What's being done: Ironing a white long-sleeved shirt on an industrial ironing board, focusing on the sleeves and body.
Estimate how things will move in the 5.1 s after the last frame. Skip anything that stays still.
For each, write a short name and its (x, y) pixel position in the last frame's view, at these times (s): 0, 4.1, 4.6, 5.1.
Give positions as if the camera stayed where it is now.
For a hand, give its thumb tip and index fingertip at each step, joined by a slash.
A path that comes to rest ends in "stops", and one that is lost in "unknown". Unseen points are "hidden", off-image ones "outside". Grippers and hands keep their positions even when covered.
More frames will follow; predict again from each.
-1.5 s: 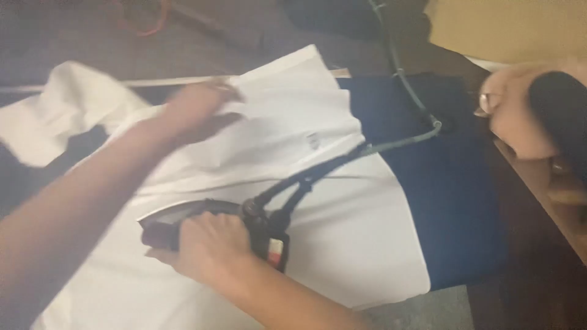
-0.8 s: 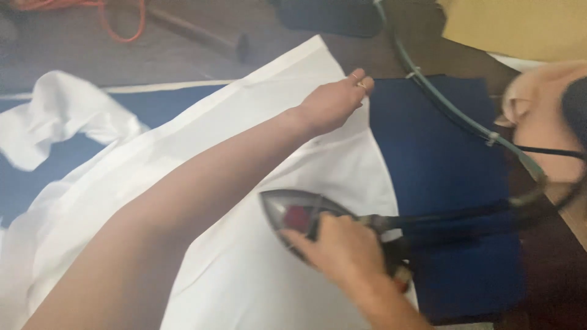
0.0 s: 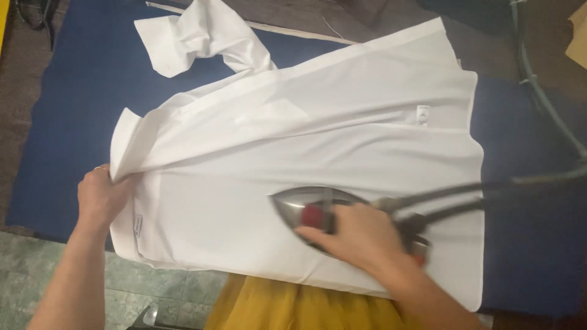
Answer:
white long-sleeved shirt: (293, 165) (292, 192) (302, 190) (292, 192)
steam iron with black handle: (344, 223) (553, 192) stops
right hand: (295, 232)/(329, 232) outside (479, 103)/(468, 88) (445, 219)/(457, 223)

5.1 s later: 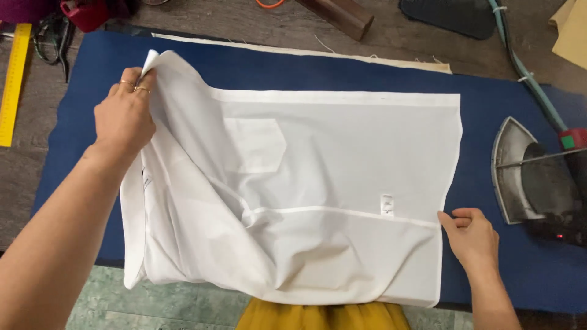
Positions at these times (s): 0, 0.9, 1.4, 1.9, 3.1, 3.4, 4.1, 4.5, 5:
white long-sleeved shirt: (289, 192) (295, 197) (301, 205) (293, 204) (291, 201) (286, 200) (278, 196) stops
steam iron with black handle: (541, 183) (541, 183) (541, 183) (541, 183) (541, 183) (541, 183) (541, 183) (551, 187) (547, 169)
left hand: (138, 114)/(151, 72) (150, 131)/(151, 127) (154, 181)/(124, 176) (114, 142)/(120, 121) (151, 113)/(151, 98) (174, 123)/(178, 102) (200, 131)/(195, 110) stops
right hand: (441, 214)/(454, 217) (448, 228)/(456, 237) (448, 226)/(458, 235) (449, 231)/(458, 242) (459, 119)/(463, 121) (450, 130)/(454, 116) (373, 235)/(370, 202) (566, 149)/outside (548, 126)/(575, 163)

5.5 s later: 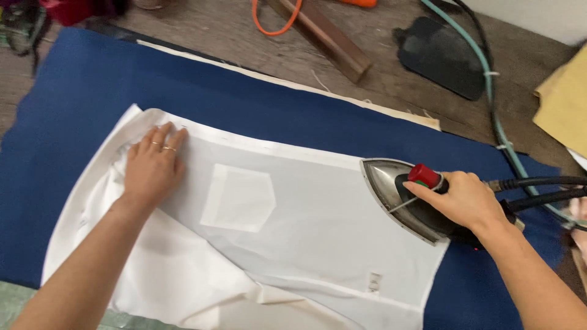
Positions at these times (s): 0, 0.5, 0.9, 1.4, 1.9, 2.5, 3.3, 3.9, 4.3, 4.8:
white long-sleeved shirt: (252, 238) (252, 238) (246, 227) (251, 232) stops
steam iron with black handle: (431, 202) (318, 171) (222, 146) (339, 188) (469, 239) (331, 234) (456, 292) (495, 237) (504, 281) (328, 255)
left hand: (177, 160)/(182, 131) (163, 156)/(162, 127) (133, 151)/(136, 128) (144, 153)/(151, 137) (167, 173)/(154, 140) (175, 180)/(160, 153) (179, 190)/(161, 156) (170, 188)/(149, 157) (165, 186)/(150, 169) (176, 221)/(158, 179)
right hand: (406, 184)/(445, 206) (282, 162)/(319, 175) (170, 134)/(209, 137) (299, 173)/(336, 188) (447, 223)/(470, 247) (288, 243)/(328, 244) (433, 303)/(443, 268) (483, 207)/(504, 229) (501, 252)/(519, 296) (297, 266)/(329, 248)

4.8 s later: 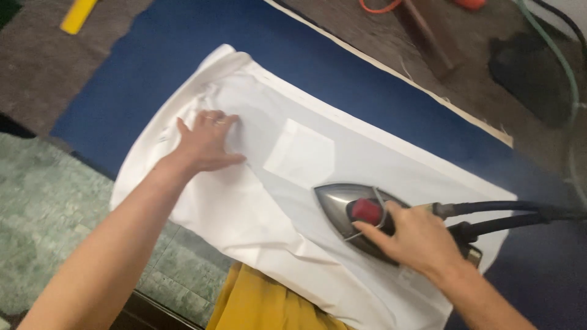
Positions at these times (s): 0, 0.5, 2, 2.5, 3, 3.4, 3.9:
white long-sleeved shirt: (293, 197) (293, 197) (286, 195) (307, 205) (306, 214) (305, 206) (302, 195)
steam iron with black handle: (385, 227) (312, 205) (256, 125) (268, 142) (280, 149) (262, 150) (261, 115)
left hand: (243, 160)/(236, 118) (219, 158)/(230, 138) (164, 90)/(165, 97) (194, 136)/(180, 126) (178, 123)/(164, 110) (171, 123)/(156, 112) (181, 103)/(173, 110)
right hand: (355, 227)/(386, 222) (275, 205)/(313, 201) (220, 109)/(256, 123) (238, 124)/(271, 138) (253, 136)/(282, 150) (226, 153)/(262, 148) (225, 100)/(263, 108)

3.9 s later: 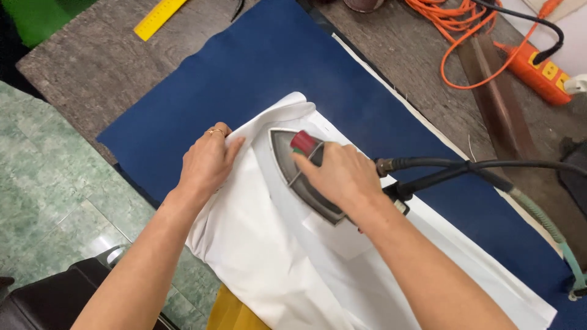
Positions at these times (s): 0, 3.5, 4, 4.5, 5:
white long-sleeved shirt: (335, 252) hidden hidden hidden outside
steam iron with black handle: (326, 179) outside outside (513, 325) (519, 327)
right hand: (294, 158)/(328, 169) outside outside (539, 305)/(577, 315) outside

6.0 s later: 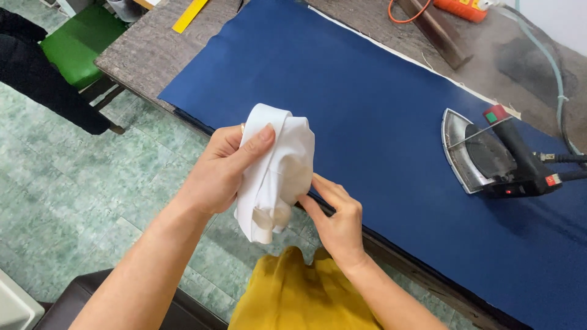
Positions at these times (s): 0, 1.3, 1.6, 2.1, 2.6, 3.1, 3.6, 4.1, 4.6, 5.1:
white long-sleeved shirt: (273, 174) (273, 122) (296, 117) (301, 118) (292, 123) (286, 126) (284, 132) stops
left hand: (269, 133)/(277, 156) outside (410, 103)/(397, 96) (381, 108)/(381, 106) (384, 108)/(382, 105) (357, 92)/(362, 86) (346, 143)/(355, 129) (372, 133)/(381, 116) (374, 128)/(374, 119) (392, 168)/(397, 160)
right hand: (302, 191)/(306, 168) (354, 135)/(359, 148) (417, 141)/(411, 152) (405, 154)/(404, 163) (412, 132)/(420, 135) (377, 135)/(388, 108) (373, 137)/(385, 111) (389, 132)/(402, 99) (499, 117)/(499, 131) (488, 115)/(505, 134)

